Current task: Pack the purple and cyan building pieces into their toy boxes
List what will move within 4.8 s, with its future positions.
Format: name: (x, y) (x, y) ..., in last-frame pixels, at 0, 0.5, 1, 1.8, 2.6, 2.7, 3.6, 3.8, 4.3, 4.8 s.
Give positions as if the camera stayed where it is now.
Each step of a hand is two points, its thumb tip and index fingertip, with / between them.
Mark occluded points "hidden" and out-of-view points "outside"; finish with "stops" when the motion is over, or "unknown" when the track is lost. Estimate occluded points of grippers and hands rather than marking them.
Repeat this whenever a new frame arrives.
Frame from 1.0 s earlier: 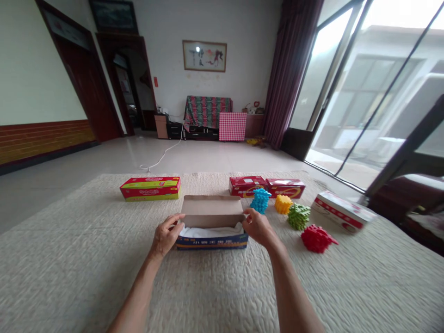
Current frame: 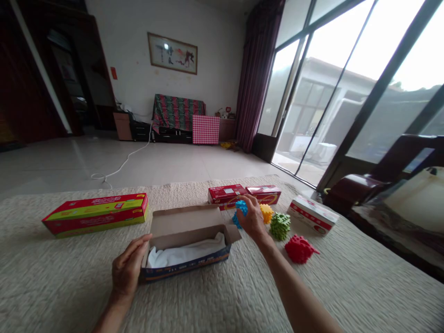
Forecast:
bunch of cyan triangular pieces: (241, 205) (240, 205) (240, 204) (244, 199) (247, 253) stops
cyan square frame piece: hidden hidden hidden hidden (242, 208) (243, 209) (193, 232) (173, 250) (168, 257) (171, 255)
right hand: (240, 209)/(239, 198) (237, 206)/(235, 200) (240, 204)/(237, 200) (245, 199)/(243, 195) (255, 224)/(243, 209) (255, 217)/(241, 202) (197, 243)/(188, 222) (178, 259)/(168, 246) (172, 262)/(165, 252) (216, 209)/(213, 207)

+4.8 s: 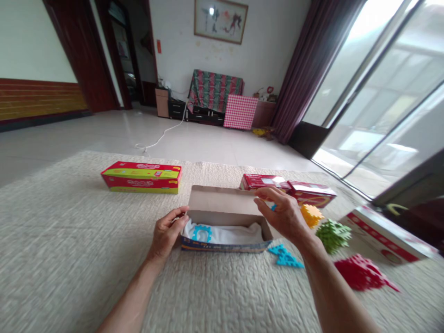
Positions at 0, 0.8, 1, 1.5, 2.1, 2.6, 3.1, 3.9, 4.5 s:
cyan square frame piece: hidden (282, 207) (274, 201) (227, 231) (223, 235) stops
cyan solid square piece: hidden hidden hidden hidden hidden (283, 206) (250, 228) (245, 235) (245, 235)
right hand: (259, 199)/(254, 196) (288, 211)/(280, 200) (274, 209)/(268, 197) (233, 238)/(225, 223) (296, 211)/(282, 195) (287, 212)/(280, 201) (255, 239)/(242, 221) (290, 214)/(278, 200) (284, 214)/(278, 203)

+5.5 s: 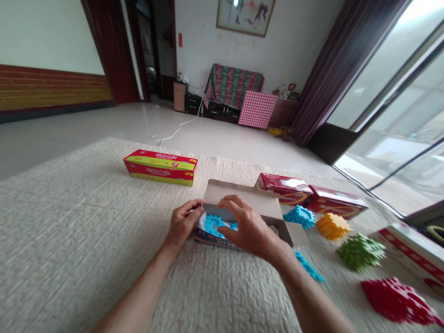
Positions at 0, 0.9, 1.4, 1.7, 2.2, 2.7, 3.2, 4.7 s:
cyan square frame piece: hidden hidden hidden hidden hidden (305, 213) (286, 205) (241, 233)
right hand: (224, 226)/(217, 208) (221, 238)/(213, 231) unknown

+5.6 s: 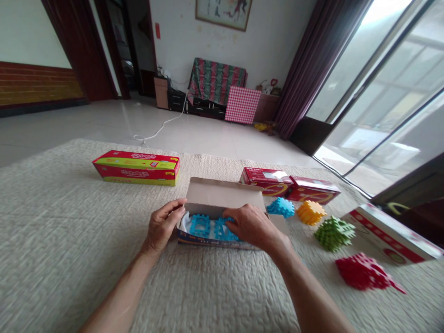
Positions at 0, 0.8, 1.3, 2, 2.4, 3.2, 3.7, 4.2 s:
cyan solid square piece: hidden hidden (282, 204) (255, 219) (254, 223) (248, 232) stops
right hand: (231, 222)/(229, 222) (267, 199)/(261, 196) (291, 213)/(281, 199) (266, 227)/(253, 207) (262, 233)/(250, 215) (290, 209)/(278, 195) (283, 212)/(277, 200) (283, 201)/(282, 187)

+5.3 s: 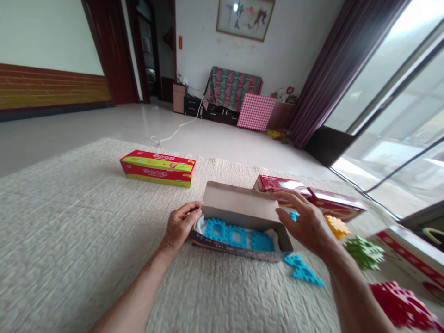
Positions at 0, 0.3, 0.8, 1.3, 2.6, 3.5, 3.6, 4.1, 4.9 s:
cyan square frame piece: hidden (297, 218) (303, 217) (244, 227) (237, 237) stops
cyan square lattice piece: hidden hidden hidden hidden (296, 218) (269, 234) (266, 234) (258, 240) (258, 241)
right hand: (281, 209)/(272, 195) (310, 227)/(294, 209) (304, 223)/(296, 210) (249, 242)/(238, 222) (305, 228)/(292, 213) (280, 245)/(268, 223) (276, 245)/(264, 224) (277, 243)/(265, 225) (321, 248)/(311, 231)

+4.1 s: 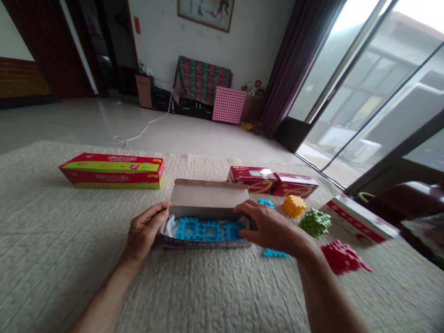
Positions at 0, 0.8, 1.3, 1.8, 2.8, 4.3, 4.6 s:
cyan square window piece: hidden (267, 205) (267, 205) (268, 207) (223, 205) (188, 226) (188, 226)
right hand: (246, 229)/(235, 215) (285, 225)/(277, 212) (273, 215)/(264, 206) (273, 214)/(265, 206) (229, 218)/(227, 204) unknown

